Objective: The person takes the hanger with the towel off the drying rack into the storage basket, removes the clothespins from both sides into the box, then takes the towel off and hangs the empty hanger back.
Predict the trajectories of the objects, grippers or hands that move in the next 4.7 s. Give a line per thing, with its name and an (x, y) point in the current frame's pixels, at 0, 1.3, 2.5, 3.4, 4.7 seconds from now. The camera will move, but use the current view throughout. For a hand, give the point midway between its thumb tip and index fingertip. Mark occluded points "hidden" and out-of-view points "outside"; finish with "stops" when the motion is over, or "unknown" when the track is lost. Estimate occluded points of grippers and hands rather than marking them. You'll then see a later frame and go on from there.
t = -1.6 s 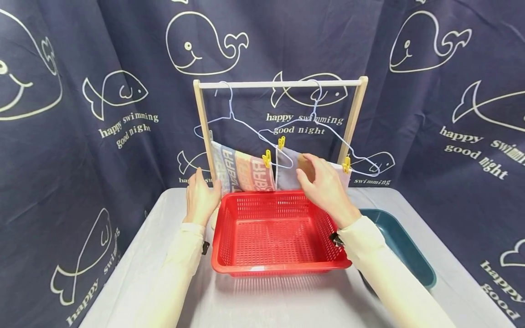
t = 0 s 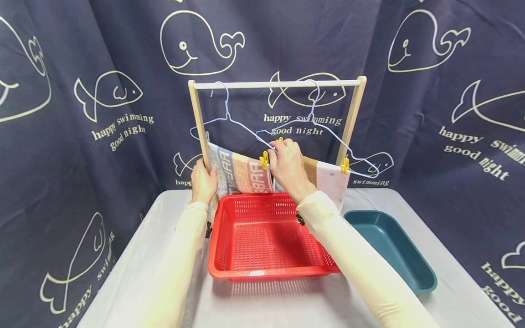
light blue wire hanger: (228, 119) (230, 119) (241, 96) (265, 88) (279, 109)
striped towel with lettering: (241, 174) (243, 174) (250, 163) (271, 166) (281, 188)
gray clothespin: (208, 138) (210, 137) (213, 122) (229, 118) (236, 139)
yellow clothespin: (264, 160) (266, 158) (281, 142) (310, 140) (330, 161)
right hand: (275, 147) (275, 143) (292, 122) (323, 116) (346, 139)

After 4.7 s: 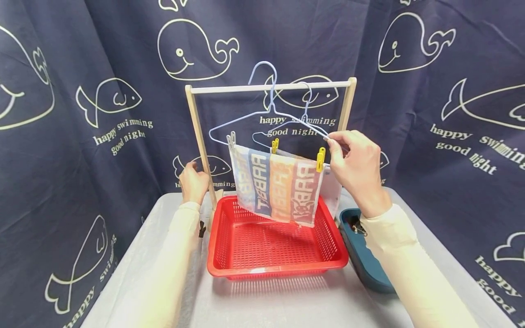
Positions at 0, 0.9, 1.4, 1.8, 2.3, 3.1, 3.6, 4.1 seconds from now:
light blue wire hanger: (272, 111) (265, 143) (266, 150) (269, 154) (272, 158) (273, 163) stops
striped towel with lettering: (276, 187) (271, 211) (271, 218) (271, 221) (271, 224) (272, 228) stops
gray clothespin: (231, 140) (224, 171) (221, 180) (221, 190) (222, 195) (224, 200) stops
yellow clothespin: (321, 159) (316, 183) (317, 189) (319, 192) stops
left hand: (202, 167) (208, 155) (213, 166) (213, 175) (213, 182) (215, 189) stops
right hand: (336, 137) (330, 163) (330, 169) (332, 171) stops

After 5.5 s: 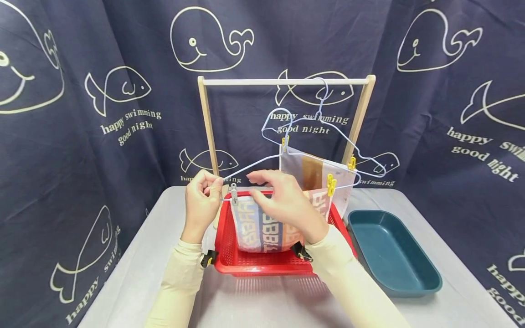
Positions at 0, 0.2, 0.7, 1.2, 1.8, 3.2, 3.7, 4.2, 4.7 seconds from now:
gray clothespin: (234, 192) (234, 193) (233, 191) (233, 192) (236, 197) (242, 190) (246, 185) (257, 185) (270, 185)
right hand: (254, 185) (245, 187) (237, 188) (235, 189) (238, 188) (248, 182) (252, 180) (263, 179) (277, 181)

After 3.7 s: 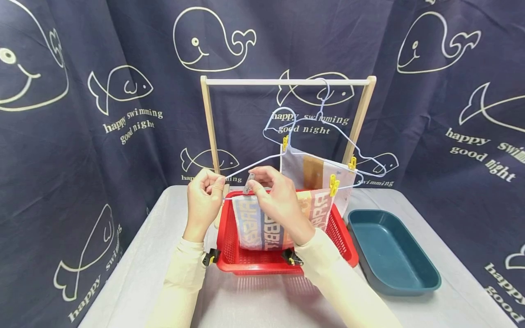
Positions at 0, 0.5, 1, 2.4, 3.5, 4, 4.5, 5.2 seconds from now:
striped towel with lettering: (272, 230) (277, 226) (282, 223) stops
gray clothespin: (249, 184) (260, 184) (273, 184) (355, 179) (388, 196) (381, 219) (381, 229) (369, 235)
right hand: (255, 178) (265, 178) (279, 179) (367, 174) (391, 193) (386, 215) (386, 224) (384, 223)

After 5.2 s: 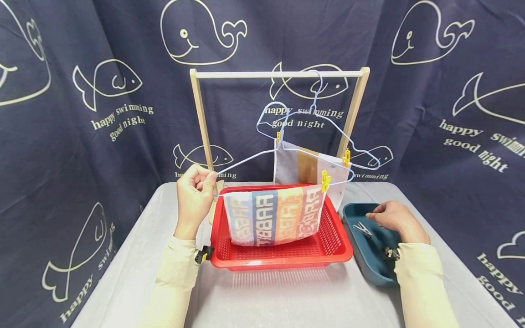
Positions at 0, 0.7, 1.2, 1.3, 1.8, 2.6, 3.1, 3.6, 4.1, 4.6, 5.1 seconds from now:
right hand: (379, 217) (381, 208) (378, 200) (378, 198) (372, 186) (341, 183) (335, 181) (334, 179) (333, 182) (335, 185) (336, 187)

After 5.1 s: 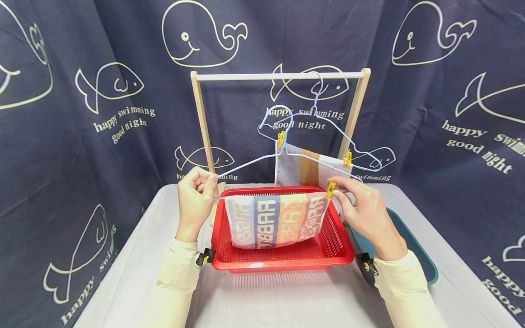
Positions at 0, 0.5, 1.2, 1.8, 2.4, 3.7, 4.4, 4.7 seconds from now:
yellow clothespin: (331, 190) (331, 191) (331, 193) (331, 194) (337, 190) (357, 183) (377, 180) (381, 185)
right hand: (338, 189) (339, 187) (342, 188) (343, 188) (350, 186) (363, 180) (384, 175) (386, 181)

